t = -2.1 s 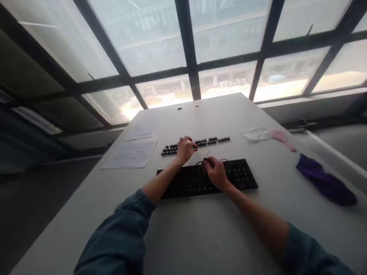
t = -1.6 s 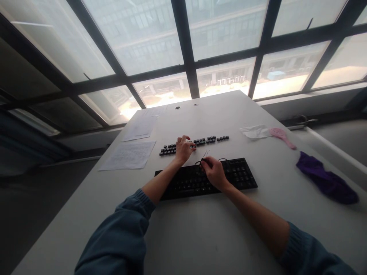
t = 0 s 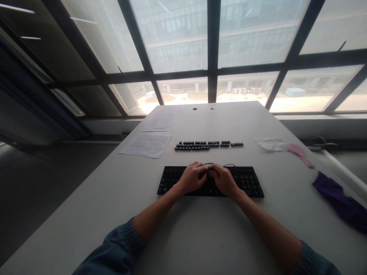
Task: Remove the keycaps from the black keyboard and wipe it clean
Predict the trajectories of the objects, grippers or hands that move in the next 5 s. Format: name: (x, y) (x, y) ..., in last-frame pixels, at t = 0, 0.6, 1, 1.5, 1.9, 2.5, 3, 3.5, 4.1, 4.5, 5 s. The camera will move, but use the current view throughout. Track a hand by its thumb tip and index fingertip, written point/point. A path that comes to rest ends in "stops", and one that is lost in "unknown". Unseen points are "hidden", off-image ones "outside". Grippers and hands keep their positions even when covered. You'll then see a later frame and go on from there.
wire keycap puller: (210, 168) (215, 165) (217, 163) (220, 160) (219, 159) (219, 159) (219, 159) (219, 158) (218, 159) (222, 158) (220, 163)
black keycap: hidden hidden (211, 172) (211, 170) (213, 147) stops
left hand: (207, 175)/(210, 173) (211, 178)/(211, 175) (210, 177)/(212, 170) (210, 173)/(212, 171) (213, 149)/(214, 146) (212, 148)/(212, 147) (213, 149)/(215, 150) (213, 149)/(212, 149) (212, 148)/(213, 149) (208, 145)/(210, 144) (208, 171)/(215, 171)
right hand: (211, 171)/(208, 172) (215, 168)/(214, 171) (215, 166)/(215, 169) (218, 162)/(217, 166) (217, 163)/(216, 165) (217, 162)/(216, 165) (218, 163)/(216, 165) (218, 162)/(216, 165) (217, 163)/(215, 166) (220, 162)/(218, 164) (220, 165)/(218, 169)

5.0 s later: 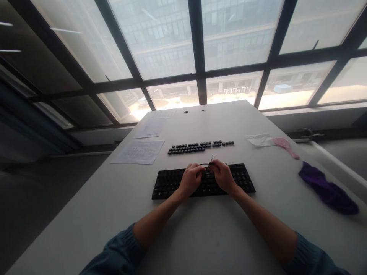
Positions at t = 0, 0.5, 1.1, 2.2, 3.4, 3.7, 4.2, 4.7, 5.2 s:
wire keycap puller: (212, 163) (206, 170) (209, 167) (214, 161) (214, 159) (214, 158) (215, 158) (222, 156) (225, 157)
black keycap: hidden hidden hidden (208, 169) (211, 145) stops
left hand: (200, 172)/(207, 172) (203, 174)/(208, 172) (209, 178)/(208, 178) (208, 176)/(211, 173) (208, 148)/(209, 147) (208, 149)/(208, 148) (207, 147)/(206, 146) (209, 172)/(210, 170) (216, 178)/(216, 175)
right hand: (211, 165)/(210, 169) (208, 171)/(205, 173) (209, 170)/(207, 172) (212, 164)/(212, 167) (213, 162)/(212, 164) (213, 162)/(212, 164) (214, 161)/(213, 164) (220, 158)/(219, 161) (223, 157)/(222, 162)

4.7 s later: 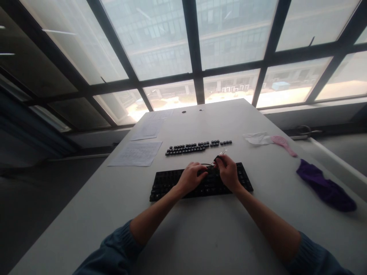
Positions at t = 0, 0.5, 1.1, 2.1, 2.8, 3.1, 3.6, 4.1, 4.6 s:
wire keycap puller: (219, 157) (222, 157) (223, 156) (222, 155) (227, 154) (222, 159) (232, 153) stops
black keycap: hidden (213, 176) (213, 173) (208, 146) (209, 147) (209, 147) (209, 147) (209, 147) hidden
black keycap: hidden hidden hidden hidden hidden hidden (219, 176) (216, 172) (212, 145)
left hand: (207, 173)/(208, 171) (214, 179)/(214, 176) (212, 173)/(214, 173) (209, 148)/(209, 149) (212, 164)/(212, 165) (214, 169)/(215, 171) (220, 178)/(220, 175) (217, 173)/(219, 173) (211, 147)/(212, 145)
right hand: (217, 159)/(216, 162) (220, 158)/(219, 162) (221, 157)/(220, 162) (220, 157)/(219, 160) (224, 156)/(223, 159) (221, 162)/(221, 165) (229, 154)/(229, 159) stops

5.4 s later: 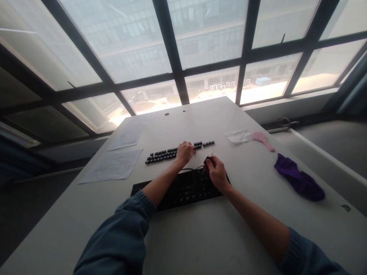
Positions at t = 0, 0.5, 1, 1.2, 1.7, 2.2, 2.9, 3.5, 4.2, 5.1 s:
wire keycap puller: (210, 157) (208, 158) (200, 167) (200, 169) (199, 174) (204, 171) (208, 162) (209, 161) stops
black keycap: hidden hidden hidden hidden hidden (203, 178) (203, 177) (198, 151) stops
left hand: (195, 151)/(196, 151) (192, 160)/(195, 159) (196, 174)/(200, 174) (196, 175)/(200, 176) (203, 183)/(203, 181) (203, 182)/(203, 181) (203, 180)/(205, 175) (199, 152)/(199, 151) (198, 150)/(198, 148) (195, 157)/(198, 156)
right hand: (206, 159)/(206, 163) (205, 161)/(205, 163) (200, 171)/(200, 175) (200, 173)/(200, 176) (201, 175)/(199, 180) (203, 174)/(200, 175) (205, 167)/(205, 169) (206, 164)/(206, 167) (207, 163)/(207, 166) (209, 163)/(208, 164)

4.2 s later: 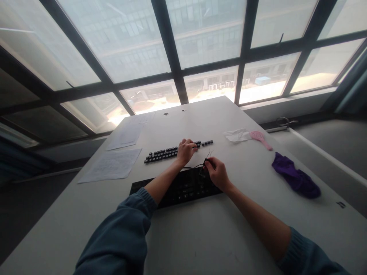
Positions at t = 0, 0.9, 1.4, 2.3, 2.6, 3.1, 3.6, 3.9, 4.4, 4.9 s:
wire keycap puller: (207, 158) (209, 157) (203, 165) (205, 166) (210, 160) (211, 159) (211, 159) (209, 160) (209, 160) (213, 158)
black keycap: hidden hidden hidden hidden (206, 173) (204, 172) (205, 171) (204, 170) (204, 170) (200, 166)
left hand: (197, 149)/(197, 148) (194, 156)/(196, 155) (198, 173)/(202, 173) (206, 179)/(207, 177) (207, 176)/(208, 173) (205, 176)/(208, 172) (204, 174)/(206, 169) (203, 174)/(207, 172) (203, 173)/(205, 171) (201, 166)/(202, 163)
right hand: (206, 162)/(205, 165) (207, 161)/(207, 163) (204, 169)/(203, 173) (206, 170)/(204, 173) (209, 165)/(209, 167) (209, 163)/(208, 165) (210, 161)/(209, 164) (208, 163)/(208, 166) (207, 164)/(208, 165) (210, 160)/(210, 162)

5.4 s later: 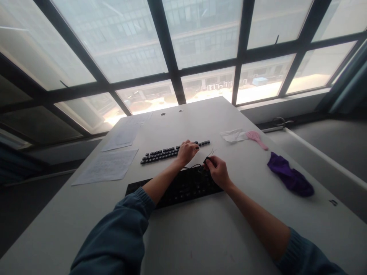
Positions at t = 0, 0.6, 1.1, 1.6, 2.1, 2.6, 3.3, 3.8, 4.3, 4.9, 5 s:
wire keycap puller: (208, 157) (211, 156) (208, 162) (204, 166) (206, 166) (211, 163) (209, 161) (210, 159) (212, 158) (206, 163) (205, 166)
black keycap: hidden hidden hidden hidden hidden (206, 173) (202, 171) (200, 147) stops
left hand: (199, 150)/(199, 149) (197, 148)/(198, 147) (201, 171)/(205, 171) (201, 173)/(205, 173) (206, 180)/(207, 176) (205, 177)/(206, 171) (203, 174)/(204, 171) (202, 148)/(202, 147) (200, 147)/(200, 142) (200, 169)/(205, 168) (199, 169)/(204, 168)
right hand: (206, 160)/(206, 162) (209, 157)/(209, 160) (208, 165)/(207, 167) (206, 168)/(205, 172) (207, 169)/(206, 171) (208, 166)/(208, 169) (207, 165)/(207, 167) (209, 163)/(209, 165) (210, 162)/(210, 164) (208, 167)/(206, 170) (207, 169)/(206, 172)

